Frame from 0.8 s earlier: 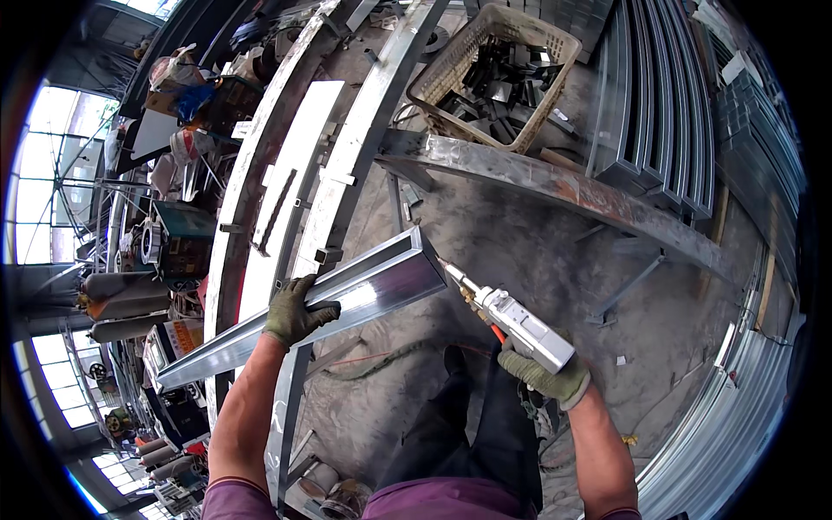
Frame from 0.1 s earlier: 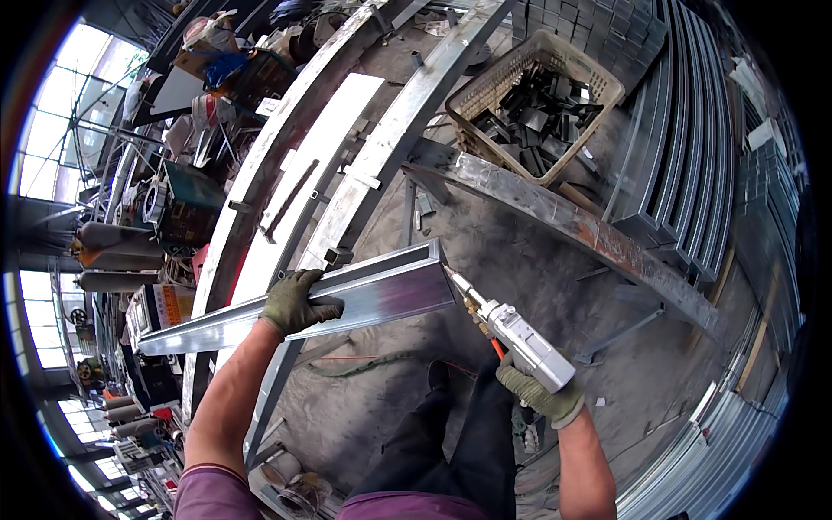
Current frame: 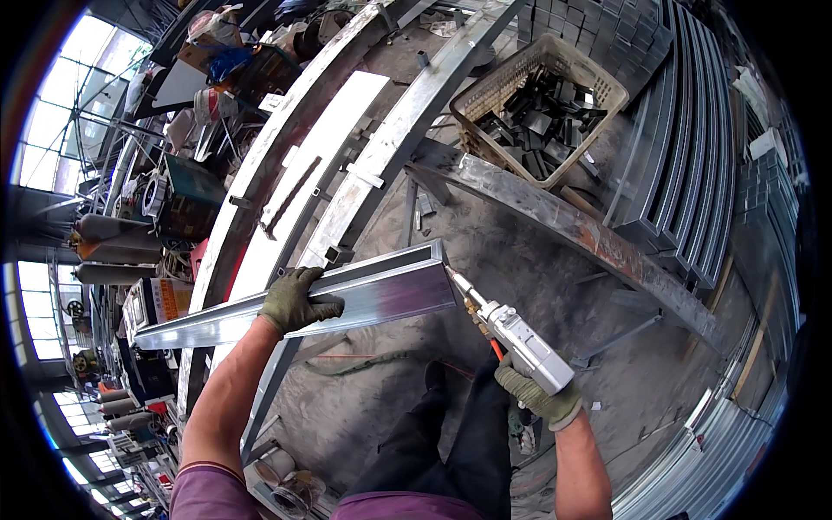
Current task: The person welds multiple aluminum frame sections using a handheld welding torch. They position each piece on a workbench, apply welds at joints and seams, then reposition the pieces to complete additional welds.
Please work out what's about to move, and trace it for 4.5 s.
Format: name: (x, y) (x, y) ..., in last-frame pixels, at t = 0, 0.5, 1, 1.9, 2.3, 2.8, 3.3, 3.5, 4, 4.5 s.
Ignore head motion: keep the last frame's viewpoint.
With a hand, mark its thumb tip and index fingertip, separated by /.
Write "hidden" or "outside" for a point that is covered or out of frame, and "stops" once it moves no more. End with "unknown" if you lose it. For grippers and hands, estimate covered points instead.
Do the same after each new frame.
silver handheld welding torch: (521, 343) (522, 344) (522, 347) (521, 353) (523, 355) (523, 360) (524, 363) stops
right hand: (499, 375)/(504, 364) (498, 378)/(503, 371) (497, 382)/(506, 378) (499, 385)/(506, 382) (499, 388)/(506, 383) (500, 392)/(507, 383) (501, 393)/(507, 384) (500, 395)/(508, 385) stops

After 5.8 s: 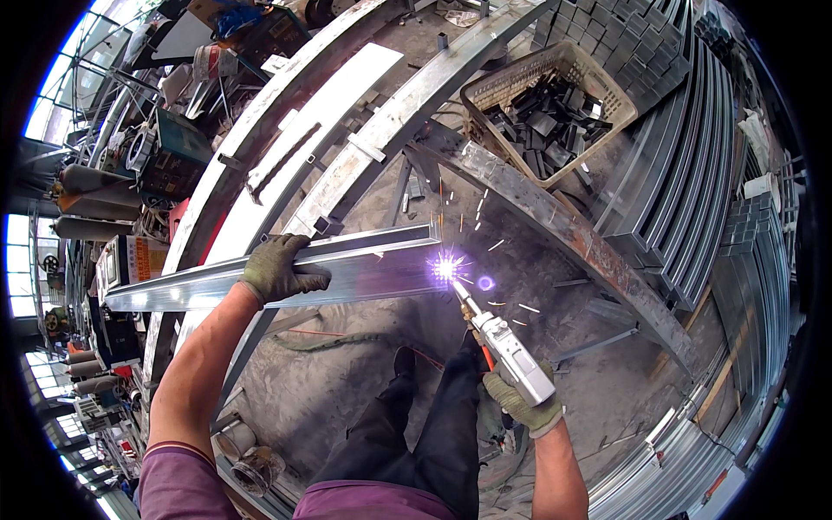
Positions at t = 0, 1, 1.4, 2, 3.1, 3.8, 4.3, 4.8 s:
long narrow silver metal frame section: hidden (296, 271) (296, 271) (296, 271) (297, 270) (297, 269) (283, 281) (283, 310)
silver handheld welding torch: (511, 355) (512, 357) (512, 358) (511, 361) (511, 364) (495, 369) (600, 274) (591, 130)
right hand: (486, 384)/(492, 368) (488, 387)/(493, 373) (487, 388)/(493, 373) (489, 390)/(493, 376) (489, 393)/(493, 376) (488, 392)/(496, 380) (578, 299)/(585, 295) (573, 152)/(583, 155)

